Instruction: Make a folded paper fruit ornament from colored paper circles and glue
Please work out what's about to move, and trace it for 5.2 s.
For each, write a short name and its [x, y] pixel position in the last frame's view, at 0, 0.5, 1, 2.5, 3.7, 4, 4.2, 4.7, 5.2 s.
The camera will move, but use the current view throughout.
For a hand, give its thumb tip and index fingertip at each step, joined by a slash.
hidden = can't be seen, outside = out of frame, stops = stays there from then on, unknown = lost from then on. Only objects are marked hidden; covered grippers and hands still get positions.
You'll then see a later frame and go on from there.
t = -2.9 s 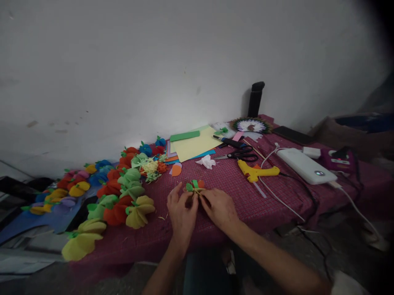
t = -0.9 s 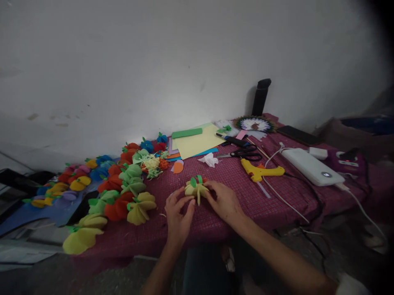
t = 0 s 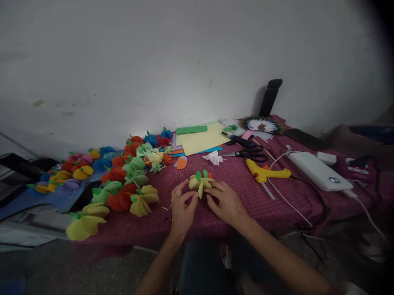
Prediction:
left hand: [195, 195]/[200, 195] [197, 195]/[202, 194] [197, 196]/[200, 197] [200, 189]/[204, 189] [203, 189]/[206, 188] stops
right hand: [209, 196]/[203, 192] [206, 197]/[203, 193] [208, 193]/[207, 196] [209, 191]/[205, 190] [209, 190]/[207, 189] [210, 189]/[207, 187] [211, 188]/[208, 188] stops

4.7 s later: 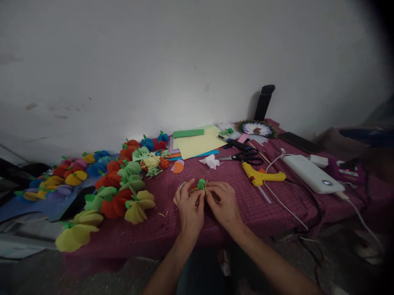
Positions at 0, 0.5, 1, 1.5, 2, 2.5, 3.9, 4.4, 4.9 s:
left hand: [201, 194]/[205, 193] [202, 194]/[206, 194] [200, 194]/[202, 193] [200, 195]/[201, 193] [197, 199]/[199, 195] [194, 197]/[196, 196] [192, 199]/[191, 188] [193, 204]/[193, 193] [189, 204]/[190, 194]
right hand: [208, 192]/[205, 192] [208, 190]/[206, 191] [208, 192]/[205, 192] [208, 195]/[205, 192] [208, 197]/[209, 198] [208, 198]/[207, 201] stops

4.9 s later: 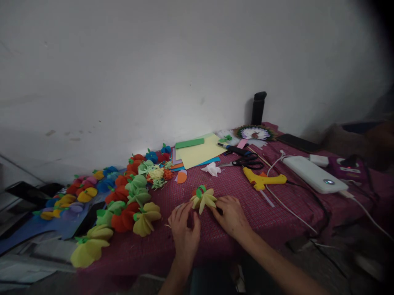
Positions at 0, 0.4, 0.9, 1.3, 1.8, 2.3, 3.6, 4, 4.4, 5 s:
left hand: [193, 213]/[194, 203] [189, 210]/[192, 204] [192, 212]/[194, 201] [193, 213]/[195, 204] [195, 206]/[195, 202] [196, 205]/[197, 202] [188, 207]/[194, 204] [192, 208]/[197, 200] [198, 206]/[199, 202] [194, 203]/[197, 205]
right hand: [212, 206]/[214, 211] [212, 206]/[214, 211] [212, 206]/[213, 211] [213, 205]/[212, 210] [213, 205]/[213, 210] [213, 205]/[213, 211] [211, 208]/[212, 212] [211, 208]/[210, 212] [212, 209]/[211, 212] [210, 219]/[202, 217]

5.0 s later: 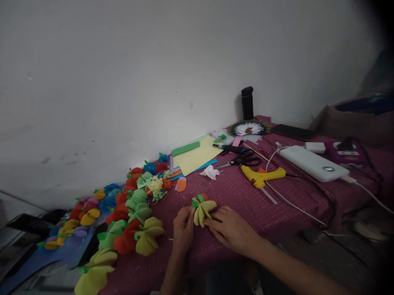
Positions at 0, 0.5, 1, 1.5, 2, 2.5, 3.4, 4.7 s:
yellow and red paper fruit with green stem: [203, 210] [200, 214] [199, 214] [198, 184] [194, 179] [192, 180] [195, 182] [194, 184]
left hand: [195, 212]/[198, 213] [190, 214]/[192, 209] [195, 221]/[197, 218] [189, 185]/[193, 185] [185, 180]/[187, 181] [184, 181]/[184, 182] [187, 183]/[189, 185] [194, 186]/[194, 184]
right hand: [213, 227]/[204, 226] [215, 223]/[213, 219] [207, 214]/[206, 219] [205, 169]/[204, 170] [206, 169]/[205, 167] [203, 181]/[201, 182] [200, 182]/[201, 188] [201, 184]/[201, 191]

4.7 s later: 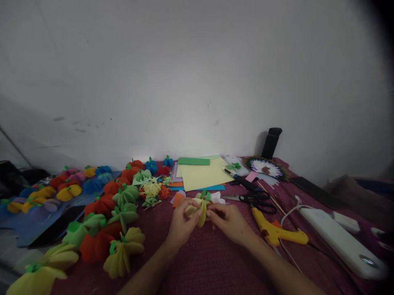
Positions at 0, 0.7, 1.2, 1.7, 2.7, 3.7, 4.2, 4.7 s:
yellow and red paper fruit with green stem: [200, 208] [205, 211] [210, 214] [208, 210] [206, 211] [205, 209] [206, 208] [205, 199]
left hand: [198, 211]/[199, 208] [197, 209]/[199, 213] [203, 216]/[210, 213] [204, 212]/[207, 205] [205, 212]/[206, 214] [205, 212]/[207, 216] [202, 211]/[203, 214] [201, 215]/[205, 204]
right hand: [209, 212]/[205, 220] [210, 212]/[210, 223] [209, 213]/[208, 223] [211, 214]/[208, 218] [207, 224]/[209, 212] [207, 218]/[208, 215] [214, 209]/[210, 211] [214, 207]/[211, 212]

